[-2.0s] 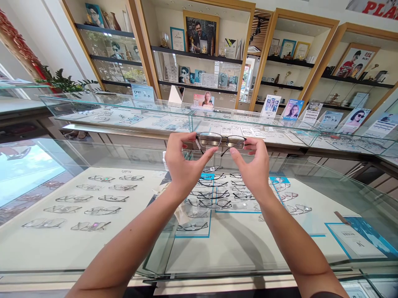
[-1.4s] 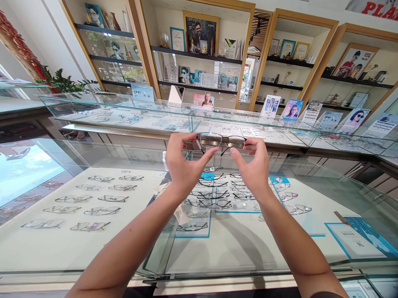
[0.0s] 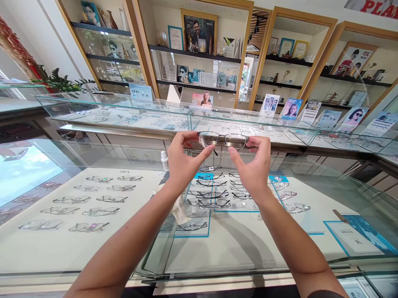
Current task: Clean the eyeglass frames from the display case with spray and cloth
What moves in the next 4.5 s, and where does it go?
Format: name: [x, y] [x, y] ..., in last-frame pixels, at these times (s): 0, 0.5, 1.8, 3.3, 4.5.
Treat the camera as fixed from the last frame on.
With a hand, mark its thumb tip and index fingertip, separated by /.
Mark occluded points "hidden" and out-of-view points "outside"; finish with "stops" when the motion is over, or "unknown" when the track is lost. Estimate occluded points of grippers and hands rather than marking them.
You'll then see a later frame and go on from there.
left hand: [214, 146]/[197, 135] [214, 147]/[194, 133] [215, 148]/[195, 132] [214, 147]/[196, 130] [223, 158]/[215, 136]
right hand: [231, 149]/[247, 141] [234, 149]/[247, 137] [250, 139]/[243, 139] [246, 140]/[240, 140] [229, 155]/[228, 160]

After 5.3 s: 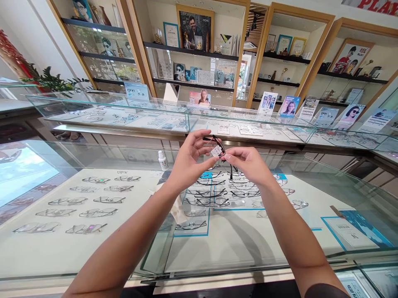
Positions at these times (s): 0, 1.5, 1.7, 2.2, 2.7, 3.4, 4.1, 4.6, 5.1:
dark rectangular eyeglasses: [219, 150] [252, 202] [253, 204] [245, 204] stops
black round eyeglasses: hidden hidden hidden hidden [255, 189] [228, 142] [219, 141] [215, 139] [220, 142]
left hand: [222, 159]/[211, 133] [253, 200]/[251, 204] [253, 201]/[251, 203] [249, 193]/[247, 194] [252, 189]/[251, 192] [229, 146]/[224, 149] [221, 144]/[216, 147] [213, 142]/[210, 145] [220, 145]/[216, 149]
right hand: [223, 156]/[220, 160] [290, 170]/[285, 186] [288, 172]/[283, 189] [290, 173]/[285, 189] [293, 172]/[288, 188] [246, 159]/[250, 169] [225, 150]/[227, 156] [252, 133]/[249, 136] [229, 140]/[227, 142]

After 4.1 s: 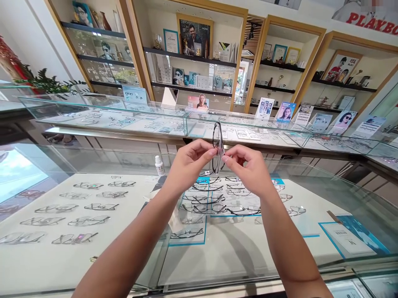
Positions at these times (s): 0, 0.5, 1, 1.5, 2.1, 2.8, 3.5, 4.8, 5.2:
black round eyeglasses: [218, 148] [213, 147] [218, 149] [219, 150] [210, 144] [205, 141] [220, 152] [231, 146] [230, 148]
small white spray bottle: [160, 166] [160, 166] [160, 166] [160, 166] [160, 166] [160, 166] [160, 166] [162, 157] [188, 147]
left hand: [219, 151]/[214, 154] [211, 149]/[209, 152] [219, 153]/[214, 156] [220, 153]/[216, 157] [210, 143]/[206, 147] [206, 143]/[203, 145] [219, 153]/[221, 154] [173, 159]/[168, 161] [189, 145]/[193, 153]
right hand: [223, 158]/[225, 163] [250, 141]/[247, 143] [227, 147]/[225, 149] [229, 147]/[230, 149] [233, 148]/[236, 153] [225, 155]/[227, 158] [215, 155]/[213, 156] [227, 148]/[223, 153] [226, 149]/[223, 155]

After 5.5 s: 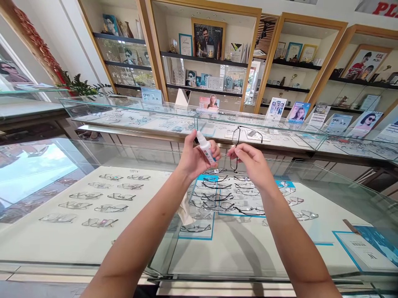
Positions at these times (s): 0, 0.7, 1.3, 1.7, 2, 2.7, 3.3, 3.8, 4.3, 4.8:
black round eyeglasses: [236, 148] [224, 153] [235, 147] [236, 146] [236, 146] [235, 146] stops
small white spray bottle: [206, 148] [210, 152] [217, 157] [208, 148] [191, 154] [175, 160] stops
cream cleaning cloth: [185, 210] [185, 210] [185, 210] [185, 210] [185, 210] [185, 210] [185, 210] [178, 204] [185, 186] [198, 168]
left hand: [195, 125]/[210, 152] [213, 140]/[215, 155] [223, 147]/[219, 162] [211, 137]/[211, 152] unknown
right hand: [234, 149]/[231, 156] [223, 154]/[220, 161] [234, 145]/[230, 149] [236, 145]/[231, 149] [237, 144]/[232, 149] [236, 145]/[231, 150] stops

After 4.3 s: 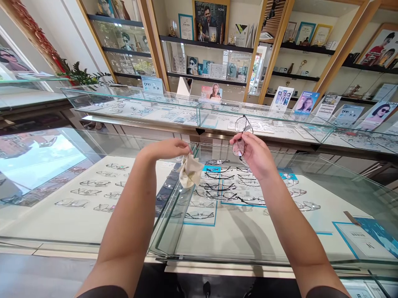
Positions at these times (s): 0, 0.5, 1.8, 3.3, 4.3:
black round eyeglasses: [241, 136] [239, 138] [233, 140] [227, 145] [227, 144]
cream cleaning cloth: [190, 171] [203, 152] [211, 158] [227, 154] [235, 150]
left hand: [191, 152]/[188, 153] [203, 130]/[200, 131] [215, 131]/[211, 126] [219, 134]/[217, 136] [230, 132]/[224, 147]
right hand: [241, 135]/[236, 140] [238, 135]/[235, 141] [233, 141]/[229, 149] [228, 146]/[225, 156] [225, 146]/[224, 157]

